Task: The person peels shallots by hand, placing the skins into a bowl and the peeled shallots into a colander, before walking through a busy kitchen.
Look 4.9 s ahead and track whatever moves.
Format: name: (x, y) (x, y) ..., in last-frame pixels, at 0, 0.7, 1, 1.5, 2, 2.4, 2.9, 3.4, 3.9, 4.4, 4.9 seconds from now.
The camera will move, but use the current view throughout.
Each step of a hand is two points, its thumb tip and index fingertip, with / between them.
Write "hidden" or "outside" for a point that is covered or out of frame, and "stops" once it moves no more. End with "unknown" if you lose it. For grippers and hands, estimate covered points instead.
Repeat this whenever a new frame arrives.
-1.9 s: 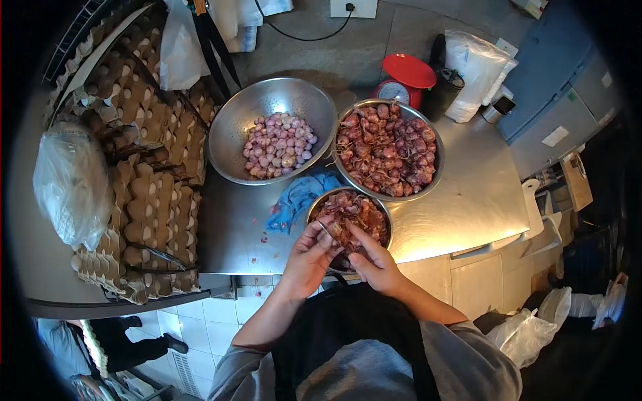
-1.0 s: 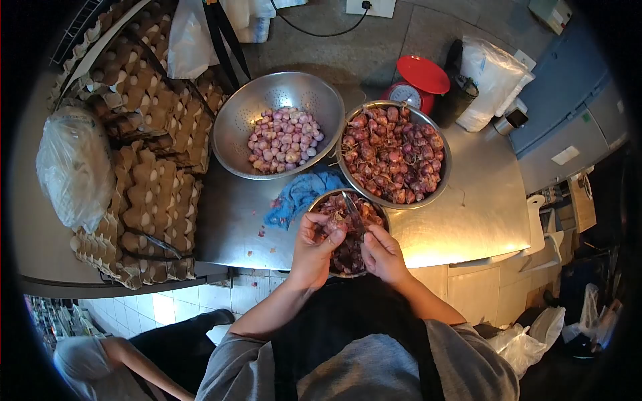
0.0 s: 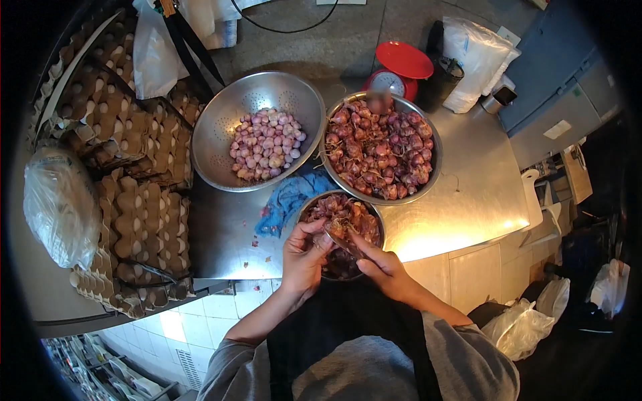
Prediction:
small paring knife: (344, 246) (347, 241) (356, 231) (346, 233) (370, 224) (349, 239) (355, 236) (358, 235) (363, 230) (346, 261) (352, 251)
purple shallot: (321, 240) (337, 244) (329, 244) (338, 244) (327, 247) (330, 250) (331, 251) (338, 246) (333, 250) (328, 255) (344, 257)
left hand: (329, 238)/(322, 223) (338, 253)/(332, 238) (327, 245)/(330, 236) (343, 252)/(338, 230) (325, 249)/(329, 232) (332, 251)/(329, 241) (338, 257)/(330, 248) (330, 246)/(334, 231) (320, 246)/(328, 234) (330, 256)/(329, 236) (344, 265)/(339, 247)
right hand: (360, 264)/(355, 235) (353, 253)/(350, 236) (360, 245)/(358, 232) (363, 253)/(354, 243) (377, 235)/(369, 215) (366, 265)/(354, 242) (366, 255)/(356, 237) (371, 253)/(361, 234) (373, 253)/(365, 233) (360, 278)/(356, 252) (358, 264)/(355, 252)

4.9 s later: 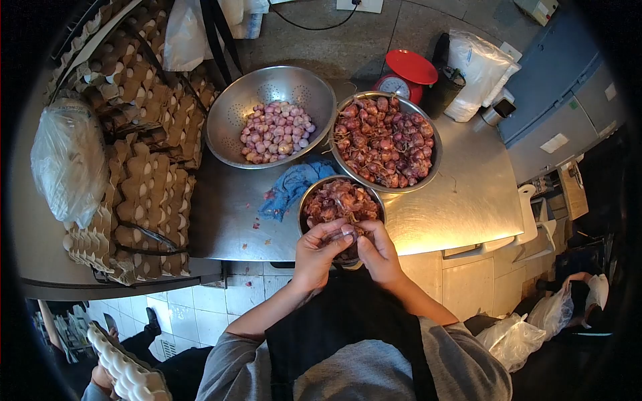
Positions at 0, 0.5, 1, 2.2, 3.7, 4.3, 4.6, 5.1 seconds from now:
small paring knife: (355, 227) (351, 219) (367, 208) (349, 232) (357, 226) (346, 230) (348, 227) (362, 211)
purple shallot: (347, 232) (345, 234) (335, 234) (337, 235) (340, 227) (335, 232) (335, 228) (331, 219)
left hand: (346, 239)/(343, 222) (349, 243)/(346, 220) (344, 238)/(339, 217) (349, 246)/(342, 224) (341, 236)/(337, 220) (339, 238)/(335, 228) (338, 237)/(335, 225) (328, 224)/(332, 207)
right hand: (360, 239)/(357, 228) (365, 236)/(358, 233) (376, 223)/(370, 201) (363, 249)/(355, 228) (367, 240)/(360, 220) (358, 247)/(353, 224) (357, 244)/(353, 223) (365, 227)/(361, 207)

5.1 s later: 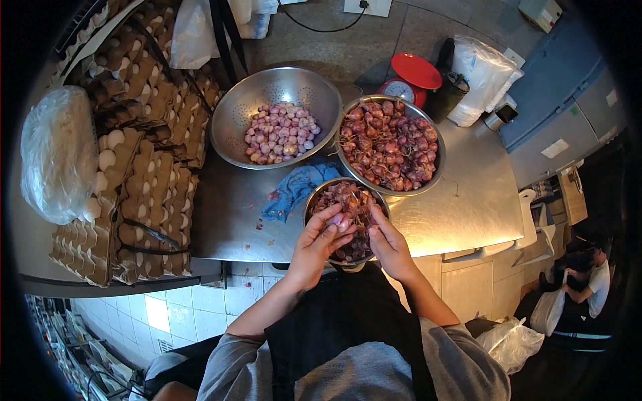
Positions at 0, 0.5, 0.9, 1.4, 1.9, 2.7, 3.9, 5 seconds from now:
small paring knife: (368, 214) (351, 226) (372, 214) (359, 221) (363, 222) (350, 226) (357, 220) (365, 224)
purple shallot: (338, 221) (338, 226) (346, 222) (350, 224) (349, 222) (338, 225) (348, 227) (351, 230)
left hand: (336, 226)/(339, 209) (342, 231)/(340, 213) (344, 228)/(343, 210) (350, 233)/(346, 213) (350, 232)/(347, 212) (342, 229)/(342, 213) (348, 234)/(345, 219) (348, 235)/(346, 223)
right hand: (372, 229)/(367, 210) (363, 243)/(358, 220) (376, 230)/(371, 211) (369, 242)/(366, 219) (372, 235)/(366, 219) (363, 244)/(359, 219) (369, 244)/(365, 222) (372, 247)/(365, 232)

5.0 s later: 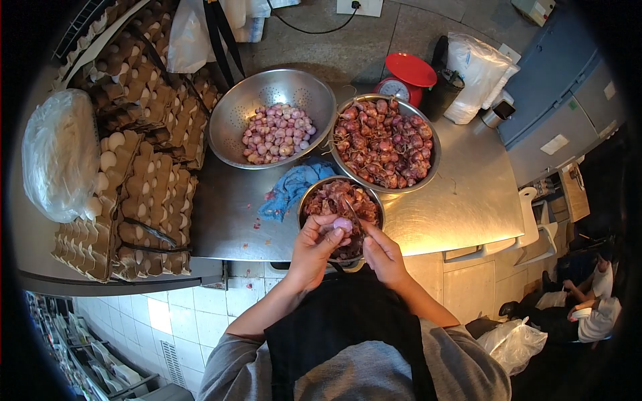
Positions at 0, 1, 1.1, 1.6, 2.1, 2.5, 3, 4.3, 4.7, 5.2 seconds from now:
small paring knife: (357, 221) (368, 221) (372, 225) (392, 231) (371, 210) (347, 217) (355, 204) (351, 211) (355, 194) (358, 198)
small pale pink shallot: hidden hidden hidden (391, 144) (359, 205) (341, 222) (348, 228) (347, 217) (351, 212) (351, 208)
left hand: (339, 231)/(337, 219) (328, 126)/(325, 111) (360, 134)/(361, 123) (392, 146)/(392, 136) (357, 206)/(357, 196) (340, 228)/(337, 217) (346, 236)/(346, 225) (349, 223)/(343, 218) (352, 224)/(348, 217) (351, 217)/(347, 204)
right hand: (364, 243)/(357, 229) (378, 241)/(369, 227) (382, 243)/(371, 230) (401, 248)/(387, 237) (381, 232)/(374, 206) (362, 243)/(355, 217) (367, 224)/(360, 219) (360, 231)/(359, 208) (366, 212)/(360, 200) (366, 214)/(363, 205)

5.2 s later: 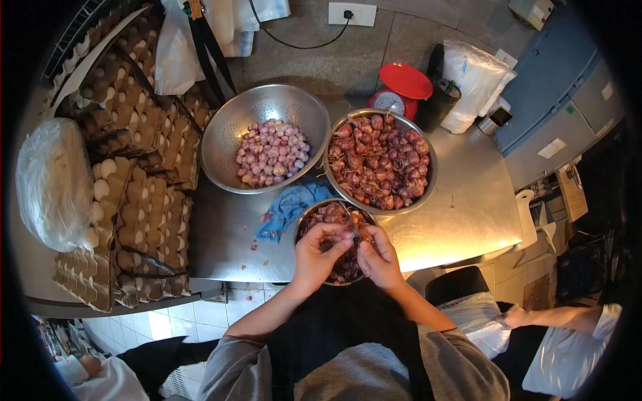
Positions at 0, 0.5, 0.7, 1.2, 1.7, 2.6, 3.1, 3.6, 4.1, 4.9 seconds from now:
small paring knife: (354, 226) (364, 214) (364, 217) (349, 235) (352, 232) (349, 231) (357, 224) (346, 233) (355, 228) (351, 238)
left hand: (347, 244)/(343, 231) (342, 244)/(342, 227) (337, 241)/(342, 230) (343, 241)/(338, 232) (345, 242)/(340, 232) (341, 236)/(336, 224) (337, 235)/(334, 220) (339, 240)/(325, 223) (340, 240)/(328, 224) (342, 245)/(337, 231)
right hand: (363, 242)/(359, 232) (376, 234)/(369, 230) (376, 239)/(370, 217) (359, 257)/(355, 237) (361, 254)/(356, 234) (359, 251)/(357, 228) (365, 243)/(357, 224) (358, 254)/(357, 233) (367, 247)/(358, 231) (361, 257)/(359, 236)

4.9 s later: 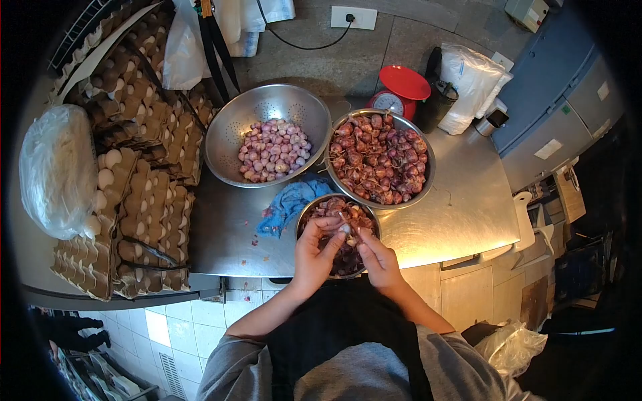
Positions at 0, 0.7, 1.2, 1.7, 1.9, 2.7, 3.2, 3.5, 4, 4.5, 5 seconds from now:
small paring knife: (352, 230) (359, 225) (363, 224) (375, 219) (374, 222) (359, 239) (362, 231) (353, 237) (364, 239) (377, 236) (342, 243)
small pale pink shallot: (344, 231) (347, 230) (346, 229) (341, 230) (337, 227) (344, 235) (345, 245) (295, 169) hidden hidden hidden
red-skinned shallot: hidden hidden hidden hidden hidden hidden hidden hidden hidden (358, 169) (333, 235)
left hand: (343, 236)/(338, 221) (341, 231)/(344, 220) (346, 231)/(345, 215) (342, 237)/(343, 224) (339, 234)/(338, 219) (348, 246)/(344, 221) (348, 251)/(331, 210) (299, 175)/(293, 163) (369, 170)/(372, 165) (360, 178)/(366, 165) (330, 240)/(328, 228)
right hand: (362, 248)/(359, 227) (369, 244)/(359, 227) (375, 240)/(366, 222) (383, 239)/(373, 221) (375, 244)/(371, 220) (367, 257)/(361, 234) (370, 244)/(366, 228) (363, 252)/(358, 232) (377, 261)/(367, 248) (387, 254)/(378, 238) (355, 266)/(351, 243)

